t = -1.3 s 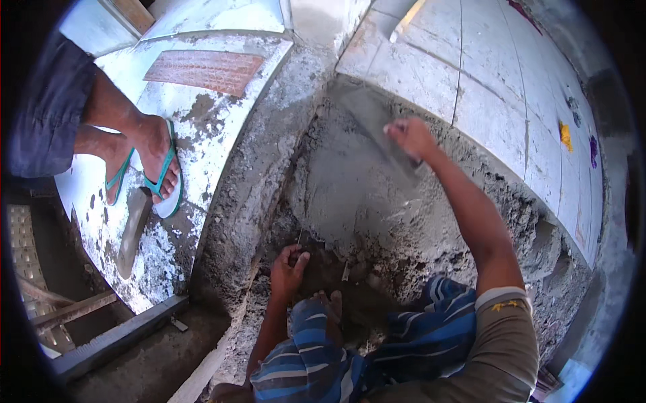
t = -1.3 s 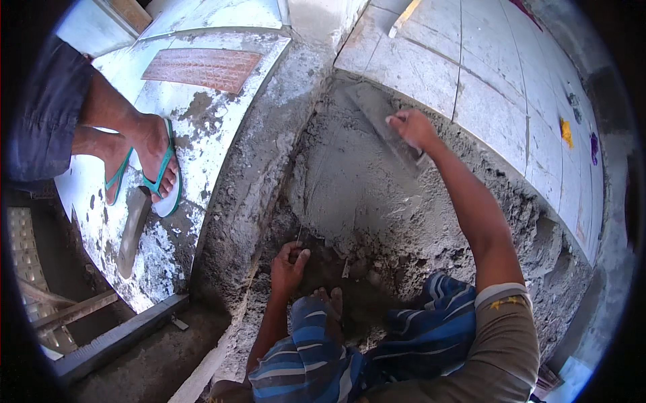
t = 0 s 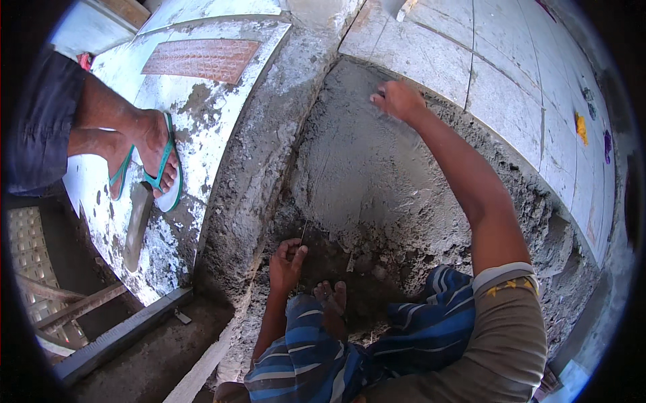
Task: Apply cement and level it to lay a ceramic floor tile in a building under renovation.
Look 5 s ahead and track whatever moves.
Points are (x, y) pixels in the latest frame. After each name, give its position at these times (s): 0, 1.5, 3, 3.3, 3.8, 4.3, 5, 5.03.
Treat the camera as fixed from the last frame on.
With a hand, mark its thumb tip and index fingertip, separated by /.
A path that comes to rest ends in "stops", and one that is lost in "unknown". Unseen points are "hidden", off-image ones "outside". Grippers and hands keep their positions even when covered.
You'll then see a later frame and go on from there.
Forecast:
rectangular metal trowel: (389, 91) (363, 203) (403, 141) (345, 165) (364, 126) (401, 133) (428, 165) (430, 175)
left hand: (304, 249)/(298, 243) (305, 251)/(300, 247) (309, 260)/(302, 252) (312, 260)/(304, 253) (309, 263)/(303, 259) (309, 264)/(304, 258) (315, 266)/(307, 254) (314, 267)/(306, 256)
right hand: (374, 100)/(381, 98) (376, 206)/(383, 198) (396, 141)/(404, 133) (348, 157)/(357, 157) (368, 138)/(373, 134) (403, 134)/(411, 135) (435, 170)/(438, 168) (433, 182)/(435, 181)

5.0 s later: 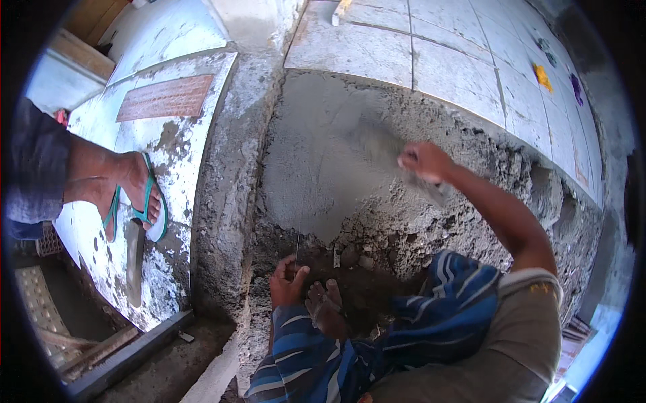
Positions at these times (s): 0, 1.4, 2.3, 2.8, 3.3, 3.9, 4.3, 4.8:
rectangular metal trowel: (398, 156) (335, 56) (493, 192) (517, 221) (470, 203) (540, 225) (514, 221) (452, 184)
left hand: (306, 268)/(297, 260) (305, 270)/(288, 258) (309, 265)/(294, 254) (296, 262)/(282, 250) (302, 261)/(290, 249) (300, 270)/(282, 256) (305, 267)/(291, 257) (311, 264)/(298, 258)
right hand: (401, 162)/(405, 161) (332, 47)/(335, 56) (499, 196)/(498, 197) (526, 221)/(522, 228) (485, 212)/(482, 208) (544, 216)/(549, 217) (517, 214)/(518, 214) (464, 203)/(468, 192)

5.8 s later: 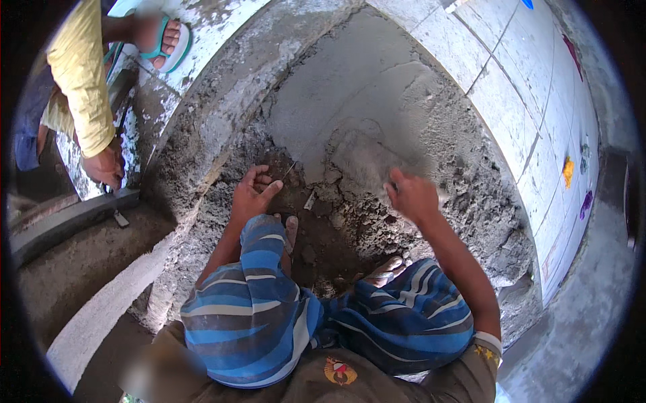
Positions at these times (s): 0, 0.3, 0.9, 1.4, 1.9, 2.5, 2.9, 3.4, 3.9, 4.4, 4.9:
rectangular metal trowel: (382, 171) (421, 128) (388, 132) (341, 206) (375, 191) (429, 123) (416, 133) (443, 106) (411, 193) (433, 145) (461, 133)
left hand: (280, 185)/(267, 169) (284, 184)/(272, 167) (285, 177)/(272, 159) (264, 192)/(253, 177) (252, 189)/(243, 174) (272, 181)/(263, 164) (254, 189)/(244, 173) (256, 190)/(245, 174) (259, 190)/(249, 175) (264, 180)/(254, 164) (255, 189)/(247, 173)
right hand: (389, 187)/(396, 178) (418, 141)/(425, 135) (400, 147)/(403, 138) (353, 197)/(354, 199) (393, 185)/(391, 192) (428, 124)/(430, 124) (421, 148)/(422, 139) (437, 100)/(443, 96) (419, 202)/(426, 198) (433, 156)/(439, 152) (453, 118)/(458, 114)

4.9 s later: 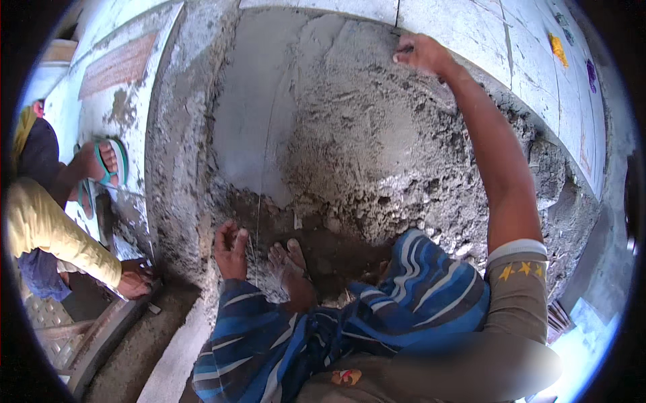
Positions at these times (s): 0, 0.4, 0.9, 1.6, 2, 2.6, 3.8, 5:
rectangular metal trowel: (416, 69) (365, 154) (336, 146) (321, 111) (308, 124) (366, 52) (377, 40) (367, 44)
left hand: (243, 233)/(231, 223) (242, 217)/(231, 207) (252, 224)/(241, 213) (251, 233)/(238, 222) (247, 229)/(233, 215) (245, 237)/(231, 226) (241, 224)/(241, 224) (259, 233)/(247, 221)
right hand: (396, 57)/(401, 51) (372, 158)/(376, 149) (347, 160)/(347, 147) (319, 108)/(327, 100) (319, 134)/(319, 124) (332, 40)/(346, 34) (349, 31)/(364, 33) (369, 56)/(376, 54)

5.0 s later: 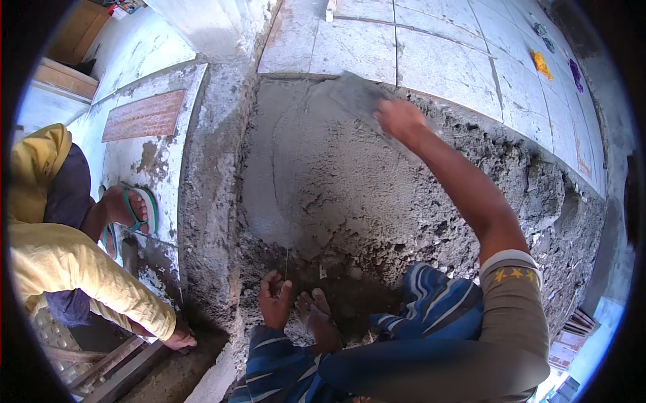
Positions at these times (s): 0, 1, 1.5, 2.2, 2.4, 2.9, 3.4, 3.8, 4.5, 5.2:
rectangular metal trowel: (376, 106) (445, 165) (357, 181) (318, 133) (330, 101) (324, 235) (363, 224) (313, 169) (382, 220) (353, 142)
left hand: (288, 282)/(275, 272) (293, 285)/(283, 276) (296, 284)/(285, 277) (294, 295)/(286, 287) (295, 292)/(286, 284) (298, 294)/(291, 286) (298, 288)/(289, 279) (299, 286)/(288, 277) (295, 282)/(285, 273) (296, 279)/(288, 271)
right hand: (378, 118)/(384, 114) (456, 153)/(453, 154) (370, 178)/(380, 174) (323, 136)/(333, 126) (329, 107)/(345, 98) (339, 246)/(342, 231) (376, 232)/(379, 218) (319, 180)/(321, 167) (382, 233)/(393, 222) (356, 156)/(362, 145)

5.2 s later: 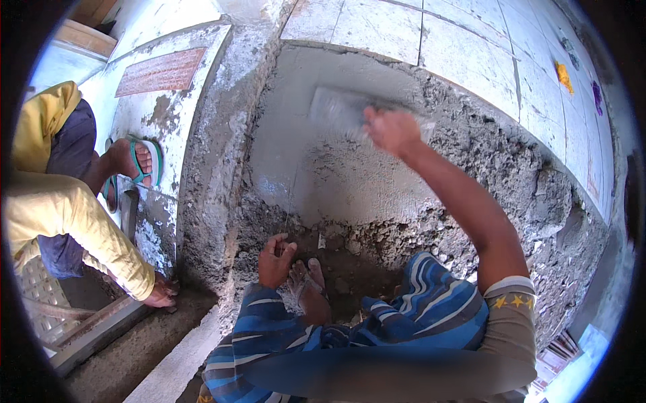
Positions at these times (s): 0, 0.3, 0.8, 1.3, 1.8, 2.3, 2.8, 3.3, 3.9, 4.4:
rectangular metal trowel: (365, 115) (394, 164) (449, 144) (373, 228) (412, 153) (366, 223) (395, 131) (506, 229) (514, 174) (488, 221)
left hand: (292, 247)/(285, 238) (290, 252)/(282, 243) (295, 242)/(285, 233) (295, 238)/(284, 227) (298, 241)/(287, 229) (296, 238)/(283, 226) (293, 240)/(278, 228) (285, 242)/(273, 231) (288, 251)/(273, 238) (293, 245)/(280, 234)
right hand: (367, 129)/(374, 118) (396, 171)/(406, 158) (449, 140)/(450, 151) (375, 235)/(384, 227) (410, 145)/(416, 155) (367, 236)/(376, 225) (394, 140)/(404, 135) (503, 232)/(508, 234) (518, 181)/(523, 179) (489, 224)/(495, 219)

